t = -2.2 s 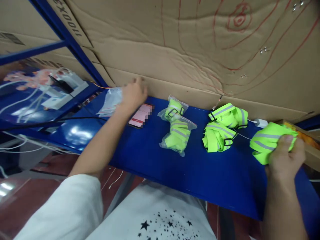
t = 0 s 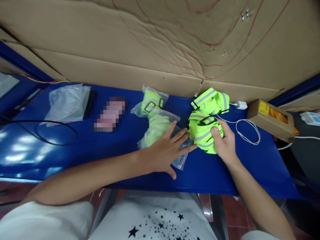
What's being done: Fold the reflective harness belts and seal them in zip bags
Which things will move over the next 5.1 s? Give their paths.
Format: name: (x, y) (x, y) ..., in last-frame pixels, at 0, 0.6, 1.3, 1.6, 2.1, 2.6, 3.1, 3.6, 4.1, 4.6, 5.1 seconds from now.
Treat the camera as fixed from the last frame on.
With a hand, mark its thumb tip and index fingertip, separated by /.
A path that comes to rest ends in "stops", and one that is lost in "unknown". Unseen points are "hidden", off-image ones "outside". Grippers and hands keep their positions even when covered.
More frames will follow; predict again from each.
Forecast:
neon reflective harness belt: (207, 137) (205, 138) (198, 146) (197, 143) (189, 134) (182, 118) (174, 121) (171, 117) (165, 114) (164, 123) (157, 125)
clear zip bag: (176, 145) (179, 134) (180, 139) (180, 139) (175, 136) (173, 123) (169, 122) (164, 119) (163, 115) (162, 122) (158, 116)
left hand: (175, 177)/(198, 146) (184, 148)/(196, 117) (187, 154)/(199, 125) (186, 152)/(198, 124) (183, 145)/(193, 113) (184, 135)/(187, 87) (180, 140)/(185, 90) (177, 142)/(179, 76) (168, 121)/(171, 106) (176, 125)/(176, 111) (188, 119)/(186, 77)
right hand: (212, 127)/(211, 122) (206, 130)/(208, 123) (193, 144)/(198, 133) (192, 141)/(198, 130) (186, 132)/(192, 120) (175, 116)/(181, 102) (168, 118)/(173, 112) (176, 123)/(166, 109) (168, 124)/(158, 114) (168, 123)/(163, 124) (176, 133)/(164, 108)

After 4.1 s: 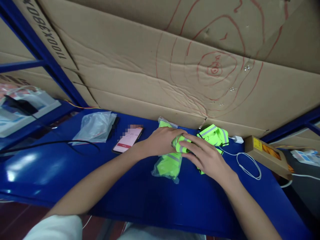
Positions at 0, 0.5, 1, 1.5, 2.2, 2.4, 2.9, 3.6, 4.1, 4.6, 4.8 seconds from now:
neon reflective harness belt: (182, 144) (181, 151) (188, 153) (185, 156) (185, 157) (183, 157) (181, 157) (184, 158) (185, 158) (187, 160) (187, 160)
clear zip bag: (178, 144) (180, 150) (189, 147) (186, 152) (185, 153) (184, 153) (182, 154) (185, 156) (186, 155) (187, 157) (188, 158)
left hand: (182, 149)/(185, 137) (189, 154)/(189, 142) (207, 151)/(205, 125) (188, 163)/(196, 155) (177, 137)/(190, 128) (178, 141)/(189, 132) (190, 141)/(194, 141) (193, 145)/(201, 140) (190, 146)/(188, 145) (193, 146)/(192, 146) (196, 147)/(195, 148)
right hand: (186, 152)/(181, 144) (187, 151)/(182, 152) (204, 160)/(194, 143) (207, 150)/(209, 153) (207, 148)/(208, 149) (204, 147)/(208, 151) (204, 147)/(206, 149) (205, 149)/(205, 148) (203, 144)/(203, 145) (202, 149)/(202, 149) (197, 148)/(200, 149)

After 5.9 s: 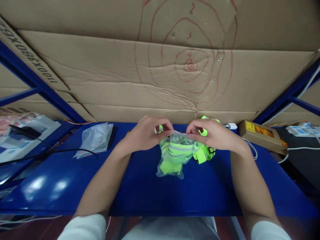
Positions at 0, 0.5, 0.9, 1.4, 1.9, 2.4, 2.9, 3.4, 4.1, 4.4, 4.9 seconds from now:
neon reflective harness belt: (180, 150) (180, 150) (180, 147) (177, 145) (162, 126) (171, 133) (170, 135) (174, 134) stops
clear zip bag: (180, 147) (180, 148) (180, 143) (176, 142) (163, 121) (171, 133) (170, 135) (174, 134) stops
neon reflective harness belt: (210, 121) (210, 121) (210, 121) (210, 121) (210, 121) (210, 121) (198, 128) (209, 107) (183, 106) (176, 114) (184, 130)
left hand: (173, 132)/(172, 135) (179, 133)/(178, 135) (173, 128)/(173, 130) (174, 128)/(175, 130) (162, 110)/(160, 111) (169, 115)/(169, 109) (176, 126)/(181, 124) (193, 117)/(192, 98) (168, 96)/(170, 98) (168, 103)/(173, 96) (182, 117)/(196, 119)
right hand: (187, 137)/(188, 137) (186, 138)/(187, 138) (192, 136)/(191, 134) (191, 133)/(193, 134) (180, 132)/(180, 114) (198, 119)/(197, 117) (210, 134)/(199, 122) (206, 102)/(207, 91) (189, 105)/(194, 81) (196, 109)/(198, 87) (190, 122)/(187, 93)

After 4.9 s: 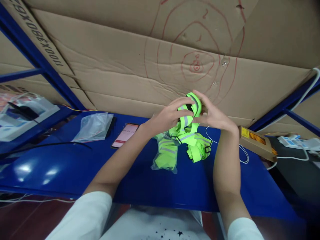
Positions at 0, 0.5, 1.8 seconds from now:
neon reflective harness belt: (189, 119) (187, 118) (183, 122)
left hand: (183, 114)/(196, 117) (184, 103)/(186, 109) (177, 111)/(181, 104)
right hand: (190, 120)/(191, 92) (186, 108)/(195, 93) (184, 111)/(181, 101)

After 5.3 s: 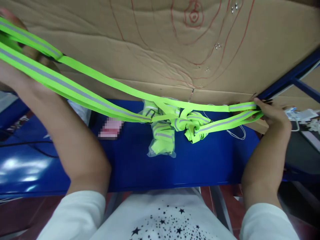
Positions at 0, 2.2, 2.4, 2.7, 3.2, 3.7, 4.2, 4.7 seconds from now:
neon reflective harness belt: hidden (163, 131) (164, 130) (165, 130) (164, 130) (169, 127) (168, 129) (170, 126)

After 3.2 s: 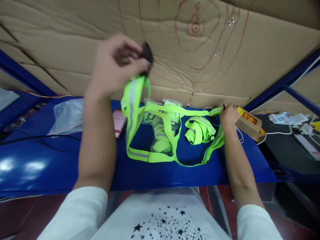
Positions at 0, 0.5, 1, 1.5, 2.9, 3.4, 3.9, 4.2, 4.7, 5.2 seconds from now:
neon reflective harness belt: (165, 130) (171, 126) (170, 129) (172, 126) (186, 121) (187, 116) (184, 117) (186, 119) (180, 123) (186, 122)
left hand: (151, 70)/(151, 53) (187, 95)/(186, 84) (187, 97)/(188, 87) (187, 99)/(191, 85) (195, 98)/(196, 72) (197, 96)/(193, 94) (196, 101)/(194, 91) (200, 106)/(196, 93) (191, 108)/(193, 97) (199, 122)/(203, 114)
right hand: (225, 107)/(226, 106) (203, 94)/(195, 85) (203, 93)/(197, 85) (181, 112)/(182, 76) (202, 96)/(201, 93) (196, 95)/(196, 89) (191, 92)/(186, 88) (190, 98)/(187, 87) (186, 102)/(187, 79) (199, 86)/(200, 87)

